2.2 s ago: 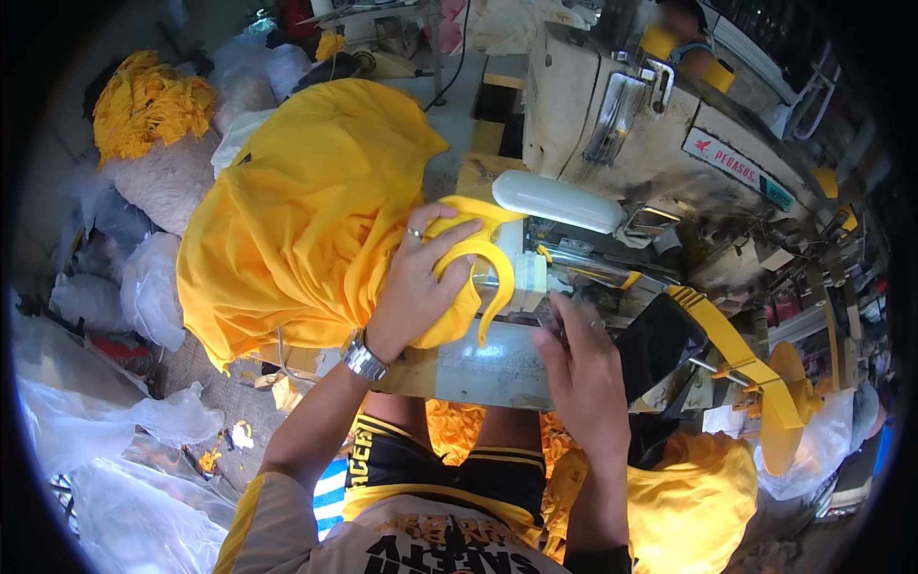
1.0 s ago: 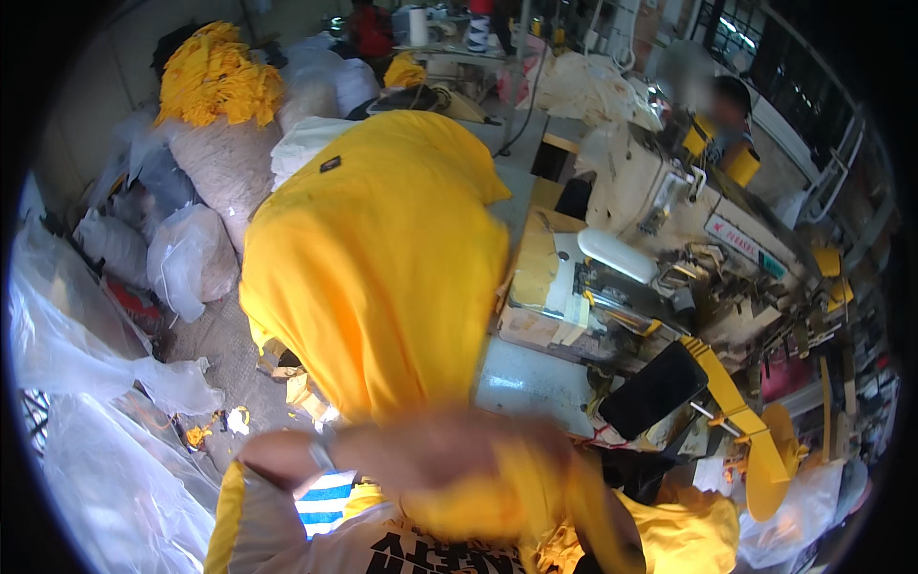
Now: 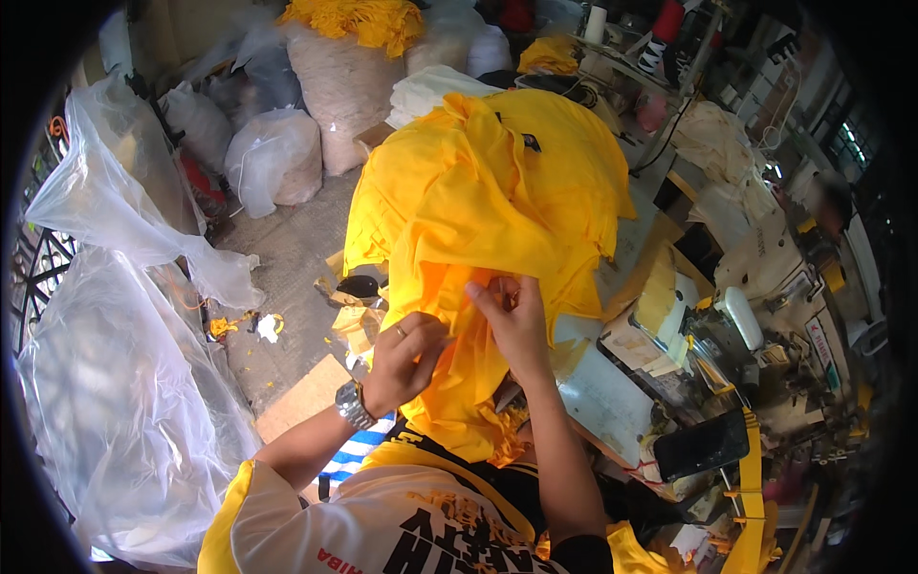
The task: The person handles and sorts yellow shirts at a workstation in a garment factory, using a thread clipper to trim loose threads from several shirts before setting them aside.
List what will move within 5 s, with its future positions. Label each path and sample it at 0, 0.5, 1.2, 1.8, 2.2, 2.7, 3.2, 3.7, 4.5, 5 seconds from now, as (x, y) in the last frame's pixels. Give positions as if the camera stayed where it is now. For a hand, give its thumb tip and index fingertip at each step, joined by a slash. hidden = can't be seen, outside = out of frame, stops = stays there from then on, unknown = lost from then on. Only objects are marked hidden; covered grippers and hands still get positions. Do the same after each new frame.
yellow shirt with Dickies logo: (466, 287) (473, 311) (463, 312) (336, 430) (534, 280) (558, 308) (577, 394) (521, 276) (518, 250) (565, 335)
metal thread clipper: (508, 297) (592, 325) (558, 328) (588, 378) (610, 417) (640, 475) hidden hidden hidden (656, 411)
left hand: (443, 339)/(444, 332) (349, 278)/(349, 278) (359, 283)/(370, 292) (174, 33)/(176, 30) (691, 223)/(704, 215) (598, 423)/(612, 409) (426, 223)/(437, 198) (646, 56)/(657, 26) outside (643, 335)/(671, 330)
right hand: (472, 286)/(494, 263) (552, 311)/(554, 310) (539, 321)/(549, 322) (659, 500)/(660, 501) (622, 383)/(667, 356) (595, 488)/(614, 468) (707, 530)/(709, 521) (522, 363)/(531, 352) (525, 324)/(541, 317) (636, 390)/(649, 392)

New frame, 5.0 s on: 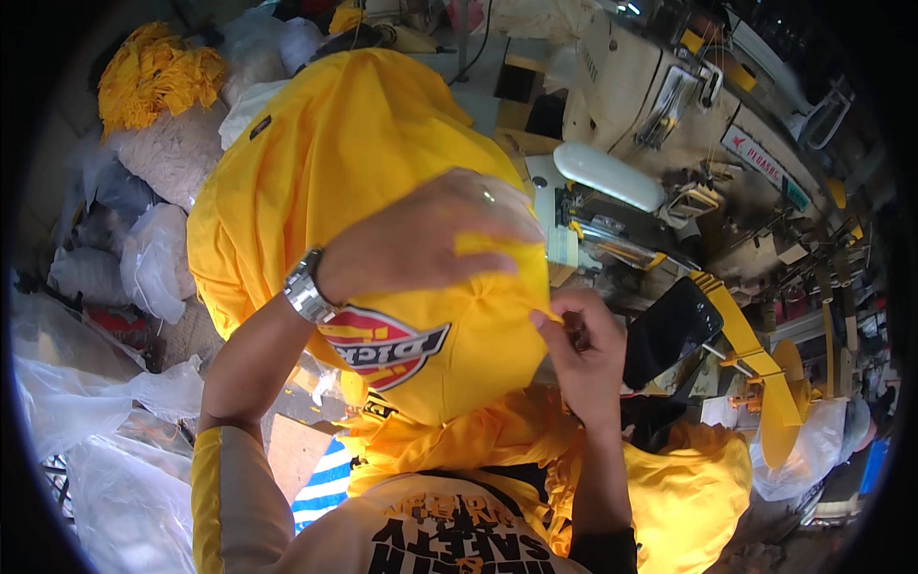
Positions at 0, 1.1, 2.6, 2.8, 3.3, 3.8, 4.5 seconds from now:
yellow shirt with Dickies logo: (416, 301) (406, 300) (422, 220) (412, 222) (446, 258) (463, 261) (459, 219)
metal thread clipper: (575, 330) (569, 346) (594, 333) (597, 325) (591, 321) (598, 313) (583, 334)
left hand: (502, 257)/(537, 232) (545, 241)/(543, 230) (524, 244)/(548, 226) (515, 234)/(545, 214) (425, 365)/(427, 351) (429, 203)/(419, 171) (294, 188)/(293, 160)
right hand: (538, 317)/(553, 313) (529, 327)/(527, 339) (560, 307)/(555, 324) (561, 301)/(556, 318) (556, 298)/(553, 314) (561, 299)/(562, 306) (544, 320)/(543, 318)

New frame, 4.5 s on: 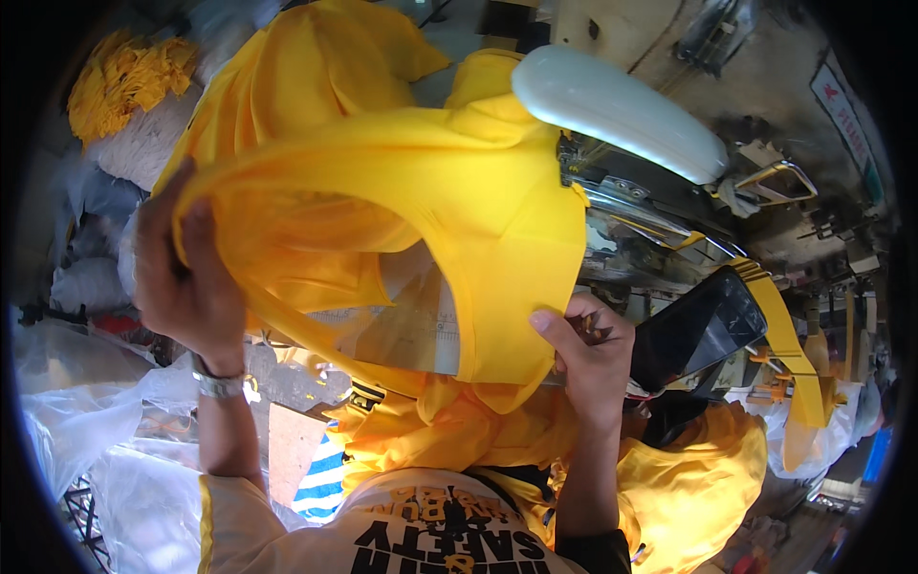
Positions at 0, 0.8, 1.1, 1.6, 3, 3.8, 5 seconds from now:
yellow shirt with Dickies logo: (402, 194) (408, 180) (431, 241) (423, 253) (389, 235) (350, 181) (319, 274)
metal thread clipper: (588, 329) (608, 317) (609, 320) (596, 332) (597, 332) (581, 316) (517, 160)
left hand: (191, 198)/(181, 167) (424, 344)/(415, 324) (414, 233)/(402, 212) (280, 273)/(274, 217) (193, 54)/(182, 34) (506, 227)/(528, 216) (489, 361)/(517, 334)
right hand: (538, 311)/(537, 308) (557, 301)/(549, 302) (564, 312)/(557, 312) (540, 331)/(542, 328) (551, 306)/(561, 279) (549, 258)/(577, 215) (541, 190)/(542, 178)

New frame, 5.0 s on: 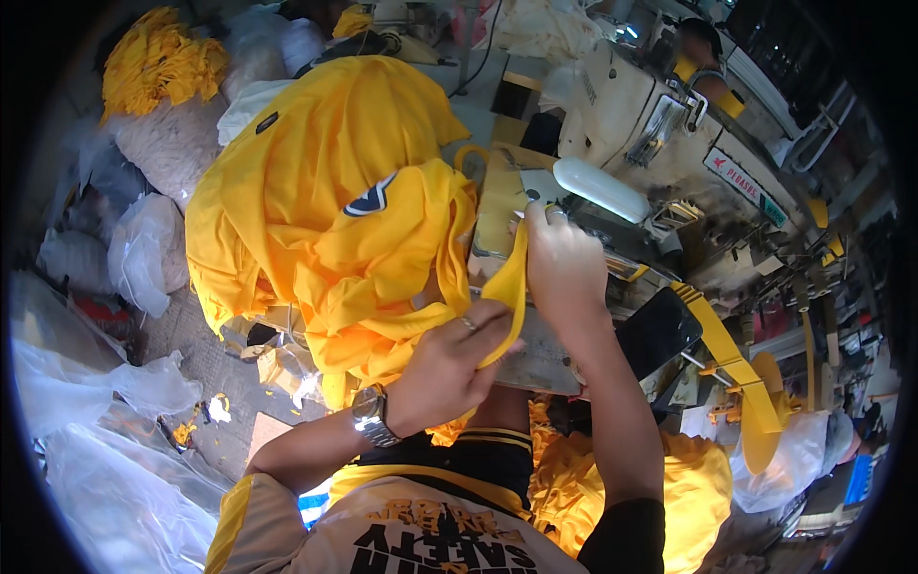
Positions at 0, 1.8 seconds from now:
yellow shirt with Dickies logo: (380, 273) (328, 261)
left hand: (498, 349)/(521, 327) (295, 474)/(294, 472)
right hand: (536, 239)/(538, 230) (300, 362)/(286, 313)

